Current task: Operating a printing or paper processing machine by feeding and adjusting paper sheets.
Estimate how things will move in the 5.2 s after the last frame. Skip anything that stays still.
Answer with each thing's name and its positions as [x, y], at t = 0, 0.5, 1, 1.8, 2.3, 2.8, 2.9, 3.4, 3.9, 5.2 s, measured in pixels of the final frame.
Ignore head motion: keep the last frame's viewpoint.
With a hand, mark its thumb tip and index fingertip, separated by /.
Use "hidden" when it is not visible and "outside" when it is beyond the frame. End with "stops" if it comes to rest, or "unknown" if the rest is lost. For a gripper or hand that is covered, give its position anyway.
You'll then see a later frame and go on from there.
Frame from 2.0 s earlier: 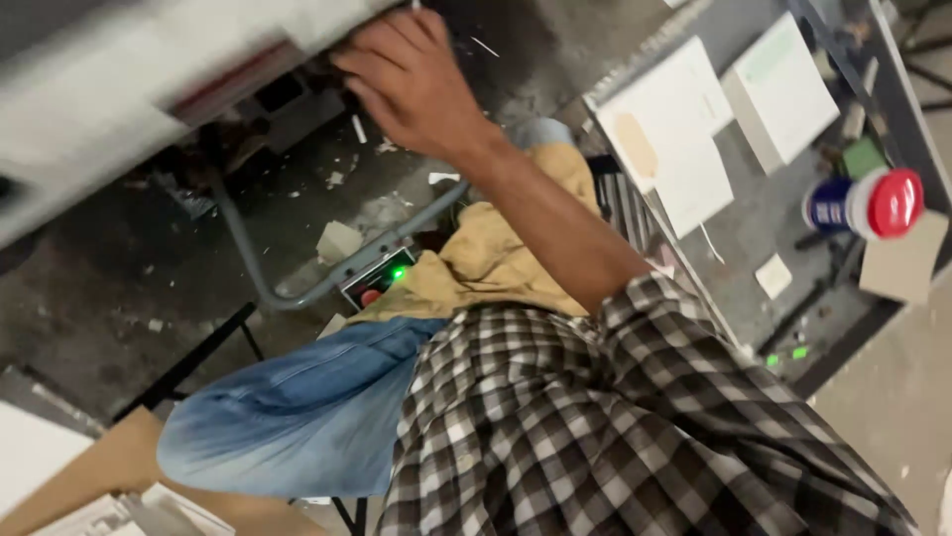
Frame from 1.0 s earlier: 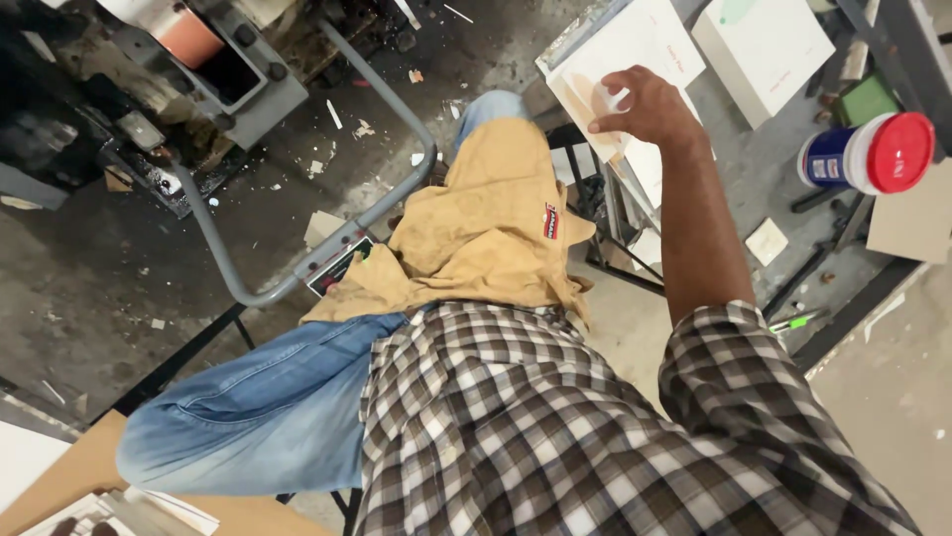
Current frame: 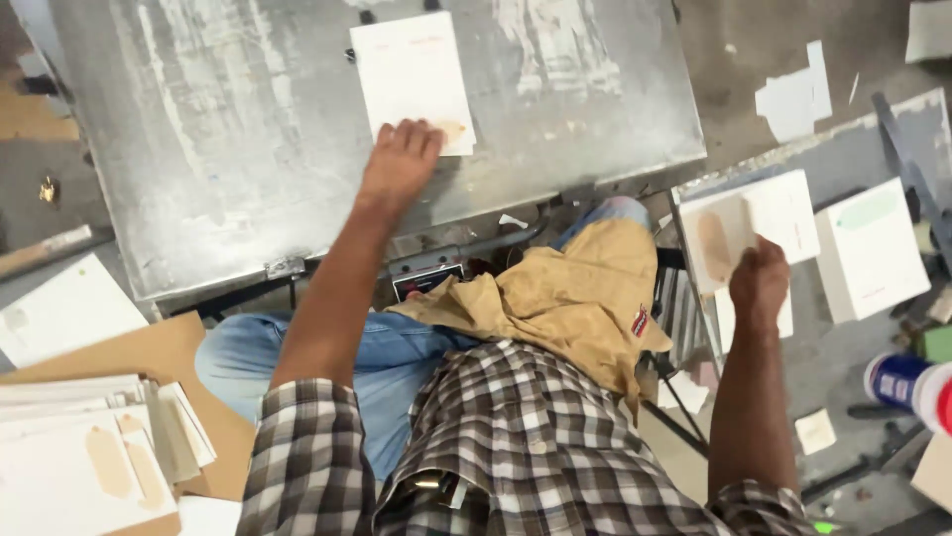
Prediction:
white planner sheet with peach patch: [412, 82] [231, 133] [95, 469] hidden hidden hidden hidden [90, 455] [90, 455] hidden
white planner sheet with peach patch: [776, 219] [480, 112] [377, 81] hidden hidden hidden hidden [380, 27] [401, 68] [90, 473]
white planner sheet with peach patch: [721, 238] [721, 238] [721, 238] [721, 238] [763, 206] [756, 211] [753, 208] [755, 200] [731, 131] outside
left hand: [419, 159]/[433, 132] [216, 147]/[232, 133] [125, 489]/[108, 482] unknown
right hand: [753, 251]/[750, 235] [529, 170]/[509, 150] [445, 136]/[422, 121] [466, 90]/[472, 64] [678, 245]/[732, 217] [704, 244]/[721, 223] [702, 244]/[717, 227] [725, 231]/[721, 215] [738, 163]/[734, 145] [398, 45]/outside

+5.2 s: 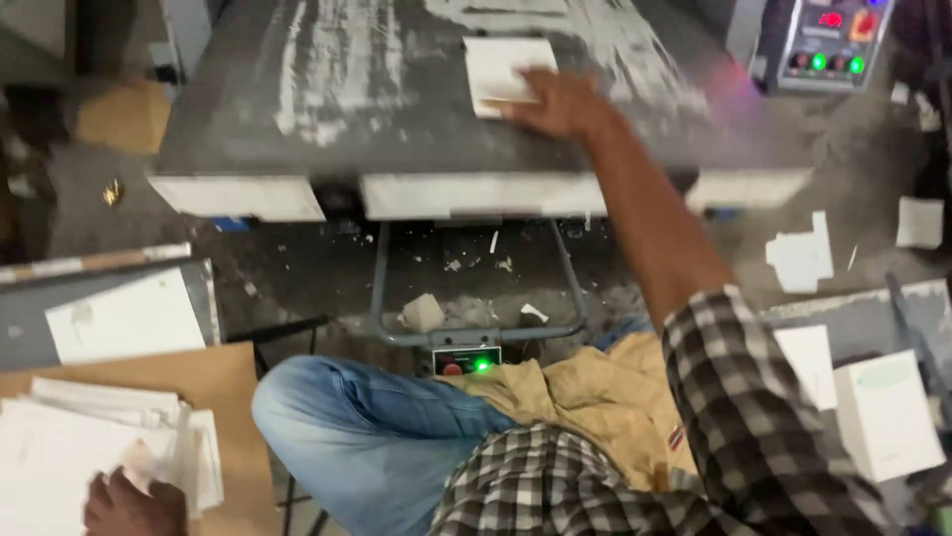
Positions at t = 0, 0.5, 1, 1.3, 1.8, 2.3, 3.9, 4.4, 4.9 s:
white planner sheet with peach patch: [74, 469] hidden hidden hidden [123, 451] [123, 451] hidden hidden hidden
white planner sheet with peach patch: [509, 74] hidden hidden hidden [548, 84] [518, 141] hidden hidden hidden
white planner sheet with peach patch: [806, 365] [806, 365] [804, 339] [800, 333] [810, 340] [837, 295] hidden hidden hidden
right hand: [507, 115]/[519, 69] [623, 232]/[630, 228] [723, 359]/[749, 344] [730, 355]/[747, 338] [750, 364]/[761, 345] [827, 326]/[823, 310] [634, 210]/[643, 196] [731, 342]/[771, 326] [734, 338]/[753, 328]

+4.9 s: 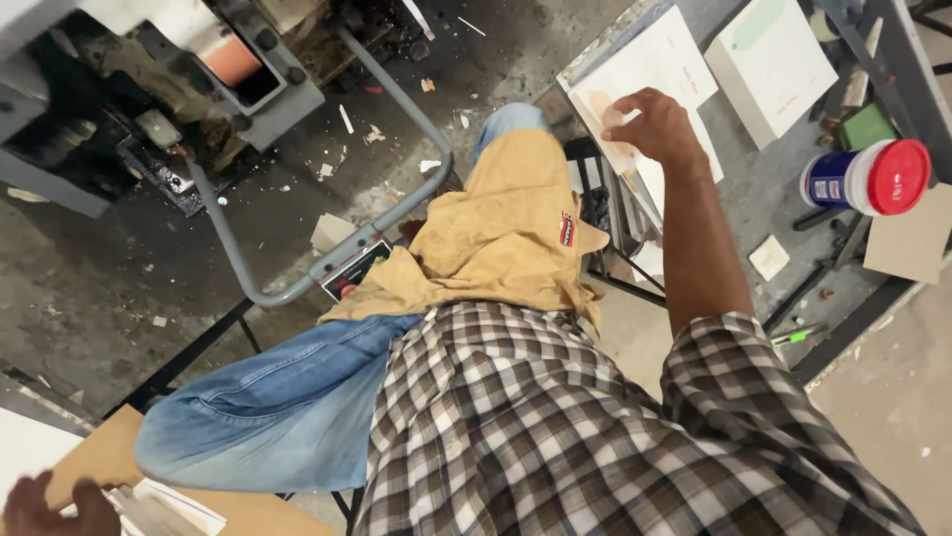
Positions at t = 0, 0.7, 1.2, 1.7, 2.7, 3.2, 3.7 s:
white planner sheet with peach patch: hidden [208, 88] [171, 174] outside hidden hidden hidden
white planner sheet with peach patch: [644, 77] [656, 80] [278, 68] [164, 104] hidden hidden hidden
white planner sheet with peach patch: hidden [623, 107] [623, 107] [623, 107] [623, 107] [643, 73] [628, 73]
right hand: [603, 137]/[618, 113] [676, 113]/[672, 99] [405, 120]/[371, 111] [286, 136]/[264, 130] [444, 95]/[450, 62] [594, 142]/[618, 102] [590, 135]/[606, 94]

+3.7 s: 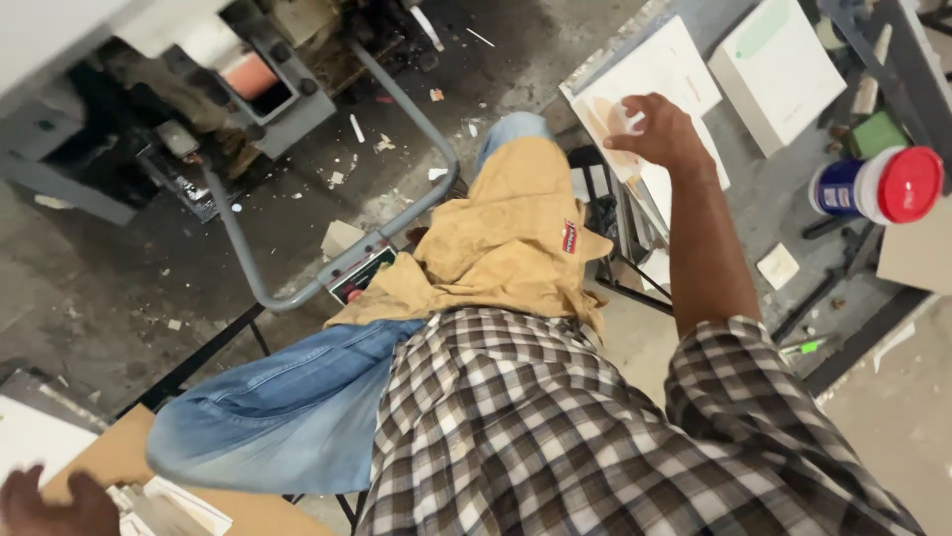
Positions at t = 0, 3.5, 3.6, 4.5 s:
white planner sheet with peach patch: [649, 86] hidden hidden [207, 107]
white planner sheet with peach patch: hidden [655, 80] [650, 80] [674, 54]
right hand: [609, 147]/[625, 106] [610, 145]/[628, 100] [607, 138]/[627, 97] [682, 87]/[674, 71]

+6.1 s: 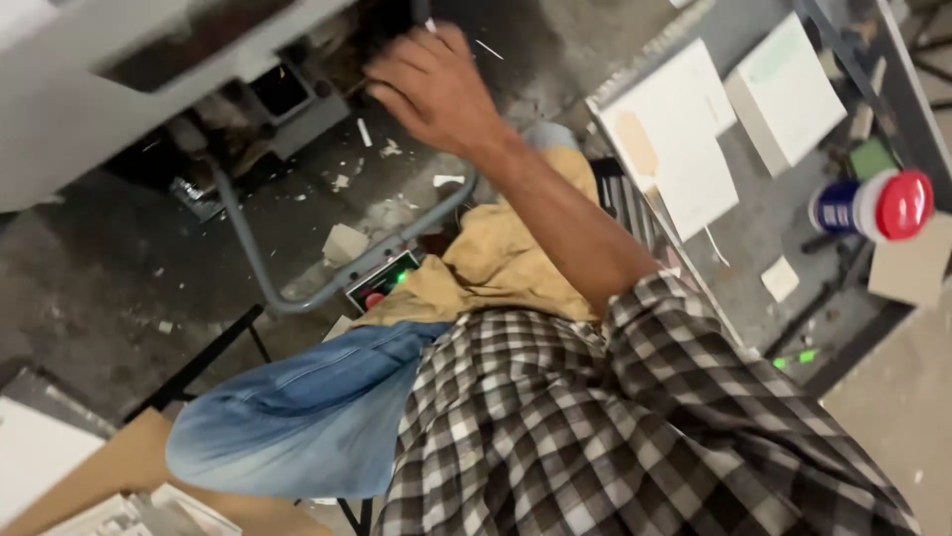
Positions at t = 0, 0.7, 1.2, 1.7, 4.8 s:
white planner sheet with peach patch: hidden hidden hidden [639, 156] [673, 114]
right hand: [384, 93]/[384, 75] [625, 166]/[645, 134] [632, 165]/[644, 137] [676, 159]/[671, 146] [633, 165]/[649, 135]

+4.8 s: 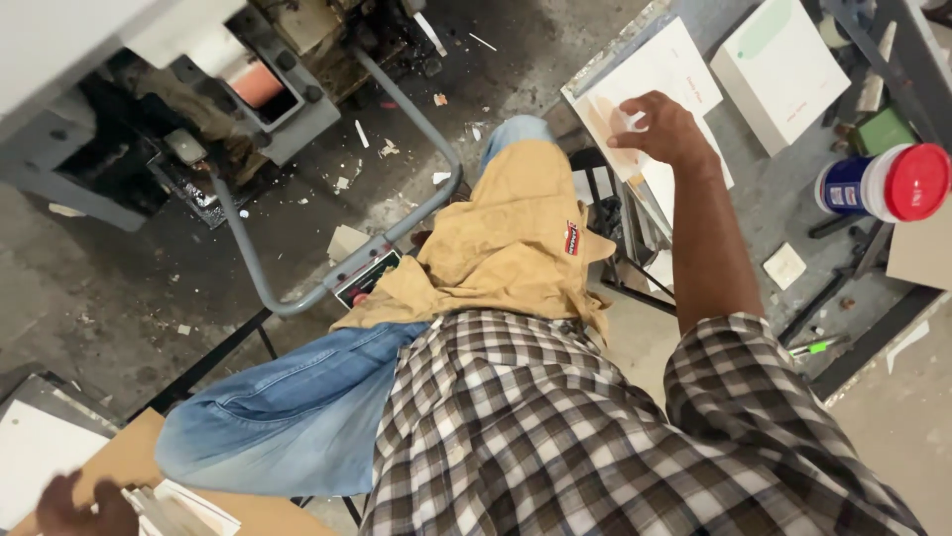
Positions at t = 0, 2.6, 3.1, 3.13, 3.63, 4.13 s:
white planner sheet with peach patch: [650, 86] hidden hidden hidden hidden [165, 52]
white planner sheet with peach patch: hidden [604, 85] [656, 77] [659, 77] [652, 84] [648, 78]
right hand: [613, 145]/[628, 111] [311, 101]/[298, 68] [607, 153]/[631, 109] [610, 153]/[632, 108] [623, 145]/[634, 106] [639, 121]/[630, 106]

